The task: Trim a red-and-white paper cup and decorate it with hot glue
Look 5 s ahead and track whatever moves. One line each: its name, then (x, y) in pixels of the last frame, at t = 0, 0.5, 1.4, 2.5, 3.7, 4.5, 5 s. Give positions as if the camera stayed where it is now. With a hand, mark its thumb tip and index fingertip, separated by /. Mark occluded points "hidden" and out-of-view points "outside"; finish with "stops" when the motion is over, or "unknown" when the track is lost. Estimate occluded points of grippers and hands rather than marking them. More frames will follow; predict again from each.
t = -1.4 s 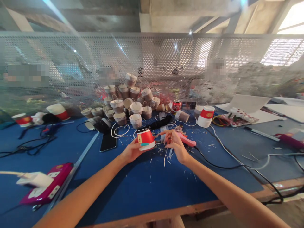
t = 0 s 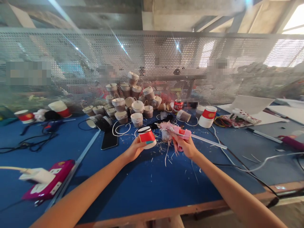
pink hot glue gun: (178, 133) (173, 137) (172, 138) (172, 135) (182, 145) stops
right hand: (173, 134)/(173, 141) (168, 142)/(166, 145) (166, 143)/(169, 147) (167, 138)/(170, 142) (163, 152)/(160, 147) (167, 147)/(168, 146) (161, 155)/(161, 153)

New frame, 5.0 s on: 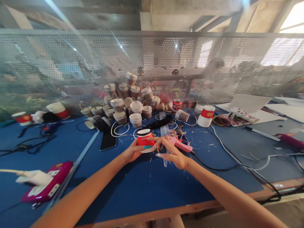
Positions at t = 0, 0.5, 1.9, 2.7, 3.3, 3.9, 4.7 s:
red-and-white paper cup with black trim: (146, 141) (144, 138) (141, 138) (141, 138) (140, 140) (140, 145) (142, 146)
pink hot glue gun: (179, 143) (179, 143) (172, 142) (182, 126) (182, 123) (177, 130) (171, 131)
left hand: (146, 148)/(151, 137) (142, 144)/(148, 135) (139, 142)/(146, 135) (136, 143)/(146, 131) (137, 148)/(144, 135) (133, 148)/(149, 146) (135, 150)/(151, 146)
right hand: (159, 155)/(160, 153) (165, 144)/(164, 142) (174, 148)/(174, 135) (178, 129)/(183, 133) (176, 126)/(175, 125) (173, 129)/(173, 132) (167, 130)/(160, 130)

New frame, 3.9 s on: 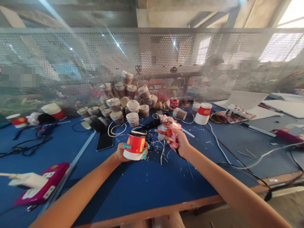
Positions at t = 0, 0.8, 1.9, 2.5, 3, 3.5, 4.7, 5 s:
red-and-white paper cup with black trim: (135, 145) (138, 146) (140, 139) stops
pink hot glue gun: (172, 129) (166, 130) (168, 134) (167, 135) (164, 138) (163, 139) (166, 135) (166, 135)
left hand: (128, 148)/(145, 145) (130, 150)/(147, 146) (136, 144)/(146, 137) (138, 144)/(145, 137) (146, 142)/(147, 135) (146, 141)/(146, 135) (141, 143)/(144, 134) (139, 143)/(145, 134)
right hand: (169, 127)/(169, 131) (163, 129)/(156, 129) (161, 140)/(161, 140) (159, 143)/(162, 144) (158, 144)/(161, 149) (157, 145)/(159, 147) (159, 142)/(165, 147) (159, 141)/(164, 145)

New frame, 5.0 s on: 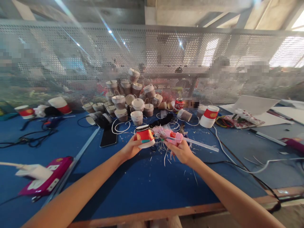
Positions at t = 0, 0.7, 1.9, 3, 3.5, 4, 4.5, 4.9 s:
pink hot glue gun: (172, 136) (171, 136) (172, 137) (177, 132) (182, 137) stops
left hand: (144, 142)/(149, 133) (142, 142)/(148, 134) (140, 141)/(147, 132) (151, 143)/(149, 133) (155, 145)/(148, 136) (156, 145)/(145, 136) (153, 144)/(147, 134) (150, 145)/(148, 132)
right hand: (164, 142)/(168, 146) (163, 142)/(169, 147) (164, 143)/(165, 146) (176, 137)/(174, 127) (161, 152)/(153, 147) (158, 155)/(150, 150) (162, 155)/(157, 152) (170, 145)/(168, 144)

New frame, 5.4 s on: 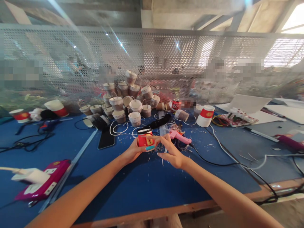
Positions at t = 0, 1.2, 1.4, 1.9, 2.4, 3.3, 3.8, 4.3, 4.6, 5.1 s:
red-and-white paper cup with black trim: (146, 140) (145, 142) (143, 140) (145, 140) (143, 140) (145, 140) (137, 131) (139, 132) (140, 133) (143, 135)
pink hot glue gun: (179, 137) (179, 137) (179, 137) (179, 137) (179, 137) (179, 137) (174, 132) (175, 131) (175, 124) (167, 136)
left hand: (149, 149)/(151, 136) (144, 149)/(150, 135) (142, 147)/(149, 135) (144, 148)/(151, 136) (140, 146)/(150, 136) (139, 148)/(150, 137) (141, 137)/(136, 125) (141, 137)/(142, 130) (142, 138)/(144, 132) (145, 138)/(147, 130)
right hand: (161, 155)/(156, 150) (165, 149)/(162, 143) (168, 144)/(167, 138) (162, 155)/(159, 148) (168, 145)/(168, 139) (163, 145)/(163, 135) (173, 133)/(176, 128) (179, 135)/(182, 131) (173, 129)/(172, 127) (160, 141)/(159, 141)

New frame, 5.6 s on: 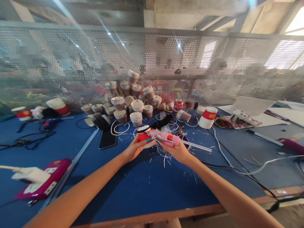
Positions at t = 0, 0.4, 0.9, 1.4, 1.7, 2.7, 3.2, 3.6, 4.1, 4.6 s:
pink hot glue gun: (168, 138) (170, 137) (171, 135) (170, 134) (177, 133) (185, 141) stops
left hand: (148, 141)/(149, 131) (146, 142)/(150, 131) (145, 142)/(148, 132) (145, 143)/(147, 134) (146, 142)/(148, 133) (149, 143)/(151, 136) (149, 149)/(153, 137) (147, 149)/(152, 137) stops
right hand: (161, 144)/(158, 140) (162, 142)/(159, 140) (164, 141)/(165, 142) (166, 138)/(167, 139) (179, 139)/(181, 135) (173, 146)/(170, 135) (165, 159)/(159, 150) (170, 147)/(169, 139) (164, 157)/(159, 152) unknown

